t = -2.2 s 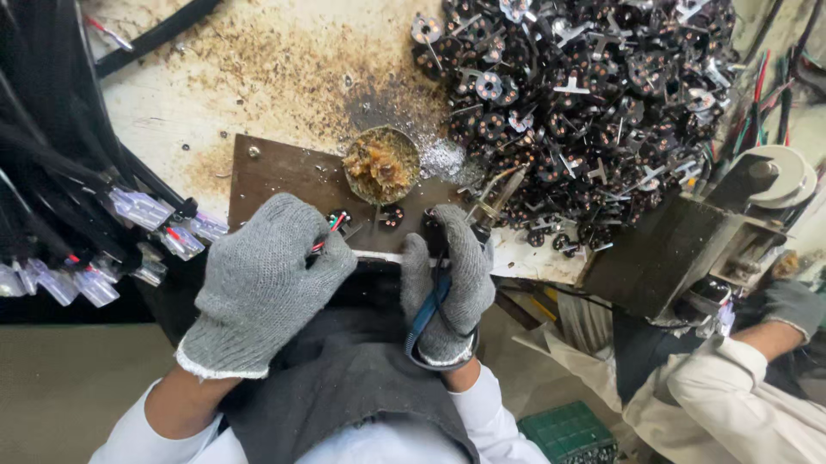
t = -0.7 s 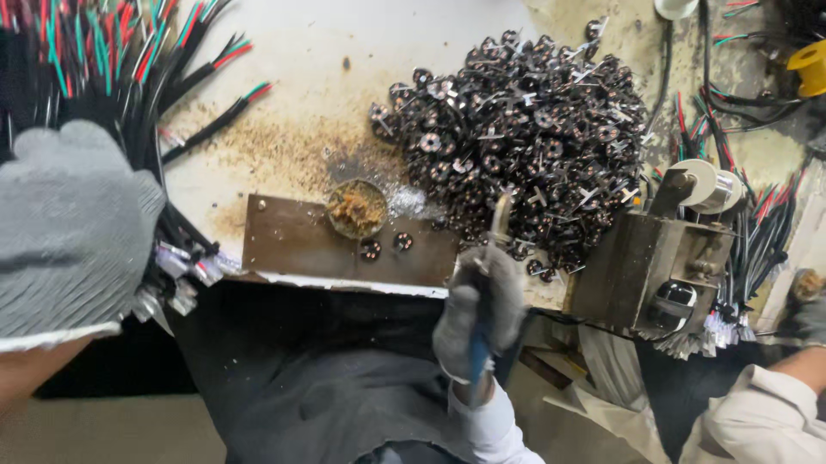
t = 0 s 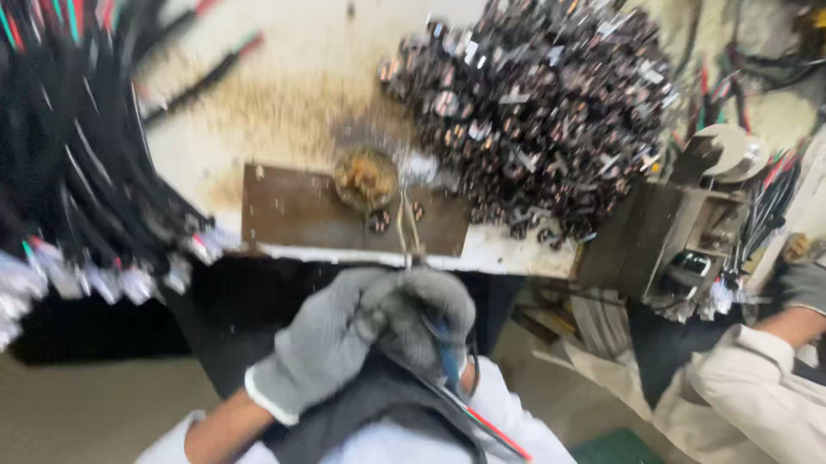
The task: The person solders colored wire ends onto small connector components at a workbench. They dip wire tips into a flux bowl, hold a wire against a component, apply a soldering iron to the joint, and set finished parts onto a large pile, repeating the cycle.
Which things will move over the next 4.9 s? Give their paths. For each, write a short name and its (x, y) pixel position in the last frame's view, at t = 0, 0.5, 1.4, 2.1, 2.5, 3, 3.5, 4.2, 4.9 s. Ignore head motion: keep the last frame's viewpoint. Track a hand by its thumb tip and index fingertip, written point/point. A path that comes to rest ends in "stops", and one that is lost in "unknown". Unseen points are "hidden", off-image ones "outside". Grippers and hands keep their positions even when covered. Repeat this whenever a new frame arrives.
blue-handled soldering iron: (426, 290) (524, 271) (469, 282) (456, 271) (459, 265) (483, 255) (411, 268) (461, 323) (462, 320)
black cable with red and green wires: (432, 387) (390, 304) (375, 317) (377, 324) (388, 312) (335, 283) (305, 268) (363, 260) (356, 270)
small round black connector: (378, 220) (378, 220) (378, 220) (378, 220) (378, 220) (378, 220) (364, 230) stops
left hand: (372, 314)/(381, 290) (383, 321)/(378, 303) (381, 319)/(377, 326) (389, 314)/(390, 322) (395, 315)/(388, 302) (365, 266)/(359, 259) (334, 245)/(325, 240) (373, 267)/(360, 251) (369, 264)/(360, 250)
right hand: (460, 298)/(492, 265) (450, 285)/(471, 268) (412, 304)/(452, 259) (406, 324)/(451, 249) (408, 304)/(453, 241) (410, 258)/(429, 241) (383, 262)/(397, 246) (426, 331)/(437, 303) (426, 321)/(429, 299)

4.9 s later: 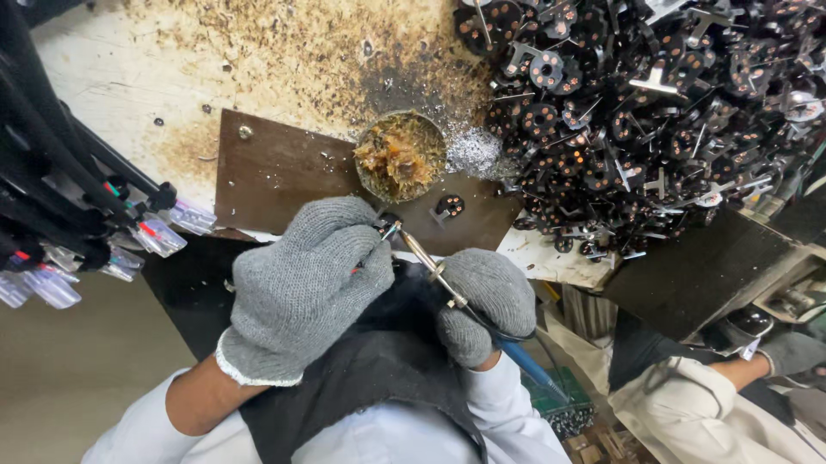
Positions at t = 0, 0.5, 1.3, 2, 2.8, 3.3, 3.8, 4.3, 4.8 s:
blue-handled soldering iron: (470, 312) (471, 299) (477, 321) (454, 317) (577, 333) (509, 290) (520, 299) (522, 298) (492, 287)
black cable with red and green wires: (365, 256) (366, 254) (372, 261) (369, 257) (369, 249) (376, 246) (363, 251) (381, 280) (401, 292)
small round black connector: (388, 224) (388, 224) (388, 224) (388, 224) (388, 224) (388, 224) (388, 224) (399, 233) (416, 263)
left hand: (382, 250)/(374, 233) (384, 246)/(373, 232) (387, 256)/(376, 242) (386, 248)/(377, 230) (385, 237)/(375, 231) (387, 244)/(380, 236) (386, 237)/(377, 232) (374, 287)/(378, 274) (403, 315)/(399, 290)
right hand: (429, 304)/(438, 279) (438, 305)/(444, 273) (437, 329)/(448, 298) (426, 306)/(438, 271) (554, 322)/(558, 281) (410, 299)/(435, 262) (491, 310)/(475, 242) (473, 261)/(469, 256) (433, 289)/(494, 252)

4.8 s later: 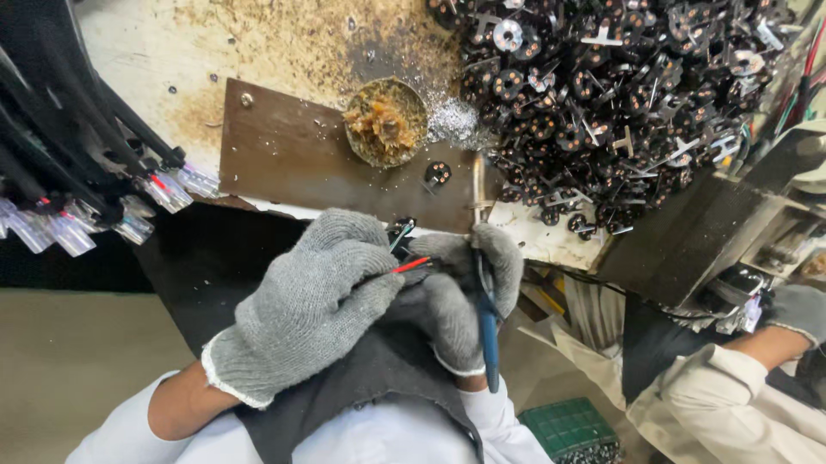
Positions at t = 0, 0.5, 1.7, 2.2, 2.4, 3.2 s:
blue-handled soldering iron: (483, 268) (497, 241) (422, 247) (480, 296) (457, 300) (452, 287)
black cable with red and green wires: (392, 266) (349, 227) (364, 216) (353, 230) (358, 229) (367, 217)
small round black connector: (403, 229) (377, 205) (371, 198) stops
left hand: (395, 288)/(390, 262) (374, 222)/(360, 219) (371, 230)/(354, 217) (367, 234)/(353, 222) (370, 238)/(354, 223) (370, 234)/(354, 214)
right hand: (426, 275)/(481, 233) (442, 233)/(491, 216) (387, 221)/(404, 215) (425, 270)/(430, 272) (424, 279)/(428, 266) (417, 271)/(422, 259)

